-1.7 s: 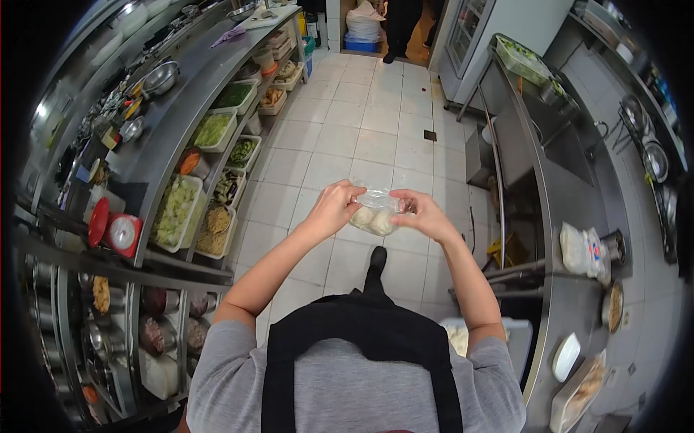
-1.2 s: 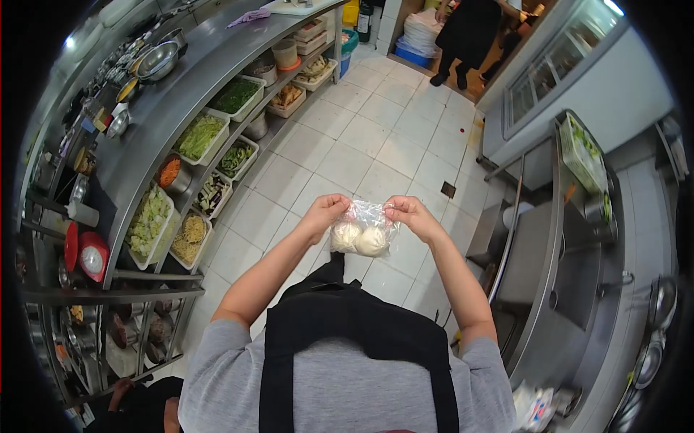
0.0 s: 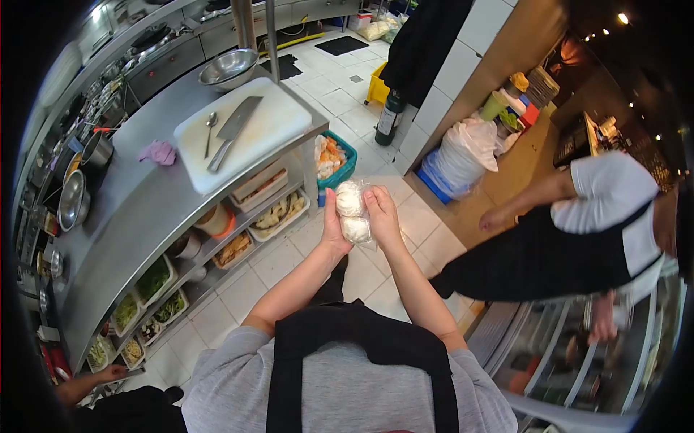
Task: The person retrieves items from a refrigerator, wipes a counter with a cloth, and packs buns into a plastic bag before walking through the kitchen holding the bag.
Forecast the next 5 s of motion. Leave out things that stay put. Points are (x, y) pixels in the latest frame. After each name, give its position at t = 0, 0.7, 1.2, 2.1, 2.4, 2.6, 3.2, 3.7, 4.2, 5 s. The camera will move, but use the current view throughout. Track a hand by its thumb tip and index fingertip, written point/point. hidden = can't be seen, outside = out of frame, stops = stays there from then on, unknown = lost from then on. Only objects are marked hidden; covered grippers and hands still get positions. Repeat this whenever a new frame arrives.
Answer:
clear plastic bag with two white buns: (352, 213) (407, 84) (360, 41) (359, 8) outside outside outside outside outside outside
left hand: (324, 189)/(356, 185) (398, 67)/(410, 78) (351, 36)/(352, 39) (360, 6)/(357, 6) outside outside outside outside outside outside
right hand: (365, 193)/(362, 201) (412, 68)/(409, 60) (357, 33)/(357, 38) (363, 6)/(360, 7) outside outside outside outside outside outside

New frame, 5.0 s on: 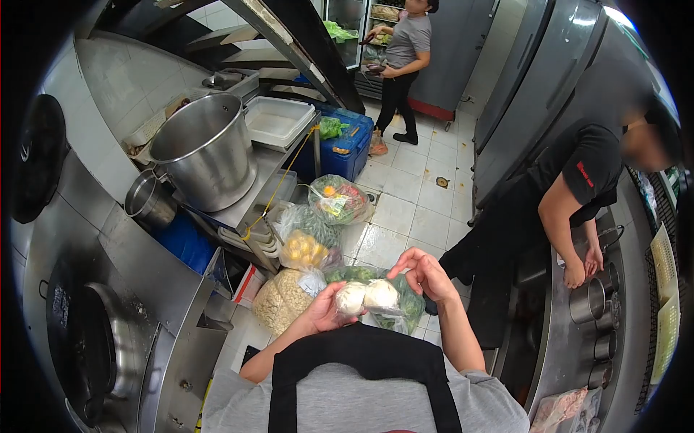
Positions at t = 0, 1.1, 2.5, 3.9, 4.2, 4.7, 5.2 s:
clear plastic bag with two white buns: (367, 298) (369, 283) (392, 257) (457, 422) outside outside outside
left hand: (340, 281)/(364, 286) (341, 269)/(364, 272) (398, 275)/(385, 252) outside/(455, 413) outside outside unknown
right hand: (427, 253)/(401, 263) (452, 273)/(455, 269) (412, 284)/(412, 253) outside outside outside unknown

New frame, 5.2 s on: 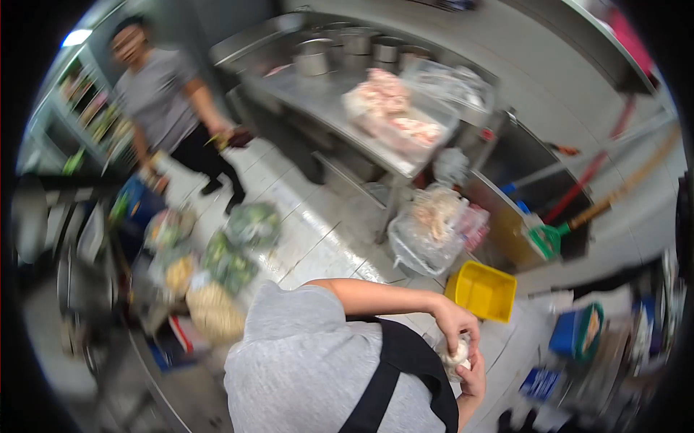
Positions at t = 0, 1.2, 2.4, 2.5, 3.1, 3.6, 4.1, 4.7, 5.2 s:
clear plastic bag with two white buns: (455, 355) (459, 354) (491, 350) (506, 347) (597, 330) (620, 320) (638, 277) (634, 231) (639, 205)
left hand: (447, 355)/(466, 353) (461, 353)/(458, 330) (490, 346)/(492, 330) (508, 340)/(507, 330) (603, 320)/(598, 323) (625, 311)/(621, 314) (640, 272)/(637, 271) (636, 227)/(632, 225) (640, 201)/(637, 202)
right hand: (461, 370)/(459, 339) (497, 357)/(493, 344) (516, 378)/(507, 377) (531, 381)/(517, 385) (534, 379)/(533, 378) (538, 388)/(533, 390) (631, 301)/(629, 300) (633, 263)/(631, 263) (643, 207)/(639, 205)

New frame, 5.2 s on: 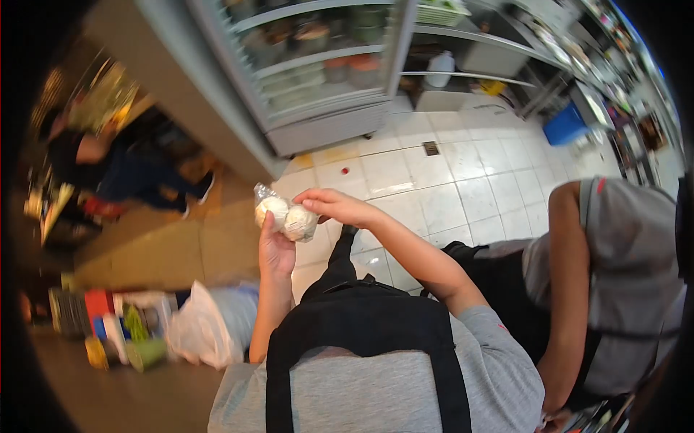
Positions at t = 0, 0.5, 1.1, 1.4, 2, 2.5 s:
clear plastic bag with two white buns: (286, 216) (475, 89) (548, 103) (564, 111) (617, 141) (626, 133)
left hand: (271, 211)/(281, 201) (472, 74)/(473, 81) (548, 93)/(548, 101) (566, 101)/(564, 108) (619, 134)/(616, 139) (624, 125)/(627, 133)
right hand: (304, 203)/(295, 203) (513, 105)/(495, 102) (654, 120)/(647, 118) (656, 125)/(651, 123) (662, 151)/(657, 146) (633, 142)/(633, 141)

